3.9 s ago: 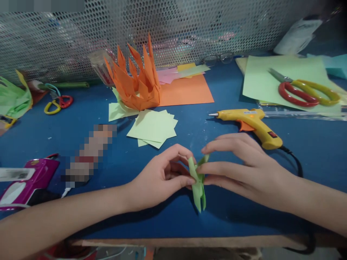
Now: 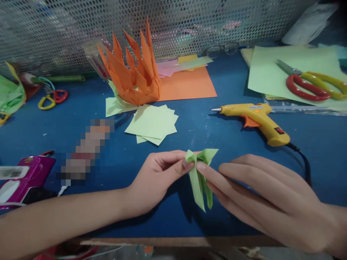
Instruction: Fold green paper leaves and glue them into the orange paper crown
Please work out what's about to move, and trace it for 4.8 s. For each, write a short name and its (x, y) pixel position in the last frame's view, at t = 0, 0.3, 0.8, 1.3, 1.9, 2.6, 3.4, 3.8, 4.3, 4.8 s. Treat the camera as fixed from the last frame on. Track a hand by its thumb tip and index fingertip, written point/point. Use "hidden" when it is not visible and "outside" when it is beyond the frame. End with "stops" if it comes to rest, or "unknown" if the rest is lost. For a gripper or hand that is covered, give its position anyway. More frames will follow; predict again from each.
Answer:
folded green paper leaf piece: (200, 173) (196, 174) (205, 183) (196, 184) (192, 182) (191, 173) (191, 174) (193, 174) (193, 178) (196, 172)
left hand: (196, 160)/(207, 167) (196, 162)/(205, 164) (207, 192)/(193, 149) (194, 171)/(192, 155) (202, 169)/(197, 160) (197, 160)/(185, 162) (193, 165)/(194, 171) (195, 165)/(194, 169) (194, 169)/(191, 175) (193, 172)/(193, 175)
right hand: (229, 185)/(201, 171) (213, 160)/(211, 157) (203, 170)/(206, 173) (208, 177)/(206, 179) (199, 173)/(198, 168) (195, 169)/(196, 151) (194, 177)/(194, 155) (197, 165)/(194, 150) (192, 178)/(195, 156) (198, 169)/(200, 152)

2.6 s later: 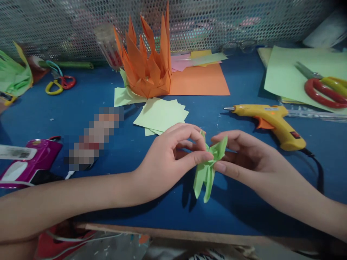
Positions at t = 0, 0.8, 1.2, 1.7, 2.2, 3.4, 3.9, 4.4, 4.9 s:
left hand: (215, 155)/(202, 156) (209, 160)/(210, 166) (212, 160)/(210, 164) (209, 164)/(205, 170) (209, 167)/(206, 170) (215, 165)/(204, 135) (216, 172)/(208, 133) (217, 175)/(213, 131) (218, 171)/(212, 131)
right hand: (211, 164)/(213, 146) (210, 171)/(211, 150) (214, 160)/(210, 145) (207, 173)/(210, 151) (214, 165)/(215, 148) (211, 167)/(215, 151) (210, 172)/(216, 155) (212, 172)/(231, 159) (213, 169)/(239, 157)

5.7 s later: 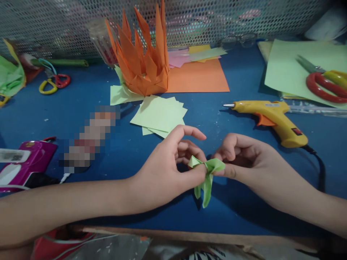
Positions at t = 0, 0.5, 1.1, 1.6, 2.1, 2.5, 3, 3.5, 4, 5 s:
folded green paper leaf piece: (207, 175) (206, 175) (210, 177) (209, 183) (209, 194) (214, 188) (220, 182) (219, 188) (214, 195) (217, 185)
left hand: (211, 169)/(205, 143) (207, 166)/(200, 143) (214, 167)/(206, 143) (215, 175)/(203, 152) (219, 187)/(211, 153) (226, 180)/(217, 149) (242, 172)/(215, 176) (238, 176)/(202, 179) (236, 176)/(203, 183) (226, 178)/(218, 187)
right hand: (210, 172)/(231, 162) (209, 170)/(235, 157) (213, 178)/(237, 159) (211, 180)/(222, 179) (212, 189)/(230, 204) (217, 180)/(245, 190) (226, 177)/(246, 197) (220, 178)/(232, 197) (224, 183)/(230, 201) (216, 182)/(205, 186)

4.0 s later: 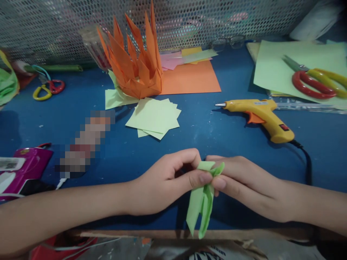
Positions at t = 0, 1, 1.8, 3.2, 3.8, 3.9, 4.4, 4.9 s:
folded green paper leaf piece: (203, 192) (207, 183) (199, 150) (207, 179) (209, 171) (209, 168) (210, 161) (208, 162)
left hand: (223, 173)/(193, 182) (215, 176)/(207, 185) (209, 163)/(195, 143) (215, 188)/(207, 159) (203, 175)/(203, 168) (199, 173)/(205, 175) (190, 167)/(202, 175) (196, 167)/(203, 165)
right hand: (212, 181)/(220, 197) (206, 180)/(197, 184) (215, 143)/(211, 145) (240, 177)/(220, 183) (224, 174)/(201, 169) unknown

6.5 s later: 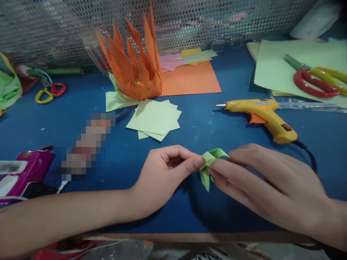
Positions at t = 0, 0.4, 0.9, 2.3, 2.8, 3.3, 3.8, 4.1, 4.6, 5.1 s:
folded green paper leaf piece: (209, 163) (213, 158) (222, 166) (200, 163) (204, 167) (210, 176) (213, 185) (214, 182) (214, 185) (212, 172)
left hand: (205, 158)/(201, 171) (211, 170)/(210, 168) (212, 172)/(211, 177) (197, 148)/(193, 161) (202, 158)/(199, 158) (201, 176)/(197, 165) (201, 183)/(195, 171) (204, 180)/(197, 164) (205, 187)/(198, 165) (205, 171)/(199, 153)
right hand: (222, 171)/(212, 169) (230, 164)/(218, 168) (255, 191)/(222, 188) (205, 161)/(207, 164) (204, 159)/(204, 160) (200, 168)/(201, 167) (198, 178)/(204, 179) (198, 176)/(204, 175) (198, 178)/(209, 182) (199, 163)/(206, 167)

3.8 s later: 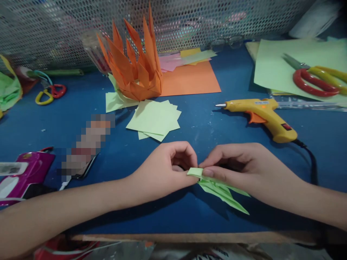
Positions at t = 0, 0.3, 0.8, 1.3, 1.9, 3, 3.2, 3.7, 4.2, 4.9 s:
folded green paper leaf piece: (214, 185) (214, 182) (214, 185) (212, 172) (212, 169) (205, 149) (202, 146) (204, 148) (203, 150) (202, 158)
left hand: (201, 183)/(195, 171) (204, 181)/(197, 164) (205, 187)/(198, 165) (205, 171)/(200, 154) (211, 175)/(198, 148) (198, 149)/(178, 144) (197, 145)/(191, 147) (195, 145)/(193, 149) (191, 145)/(194, 152) (205, 160)/(188, 138)
right hand: (199, 179)/(204, 179) (199, 176)/(204, 176) (198, 178)/(209, 182) (199, 163)/(206, 167) (201, 162)/(207, 166) (202, 156)/(199, 143) (202, 154)/(195, 140) (202, 159)/(189, 140) (203, 153)/(190, 142) (198, 156)/(192, 153)

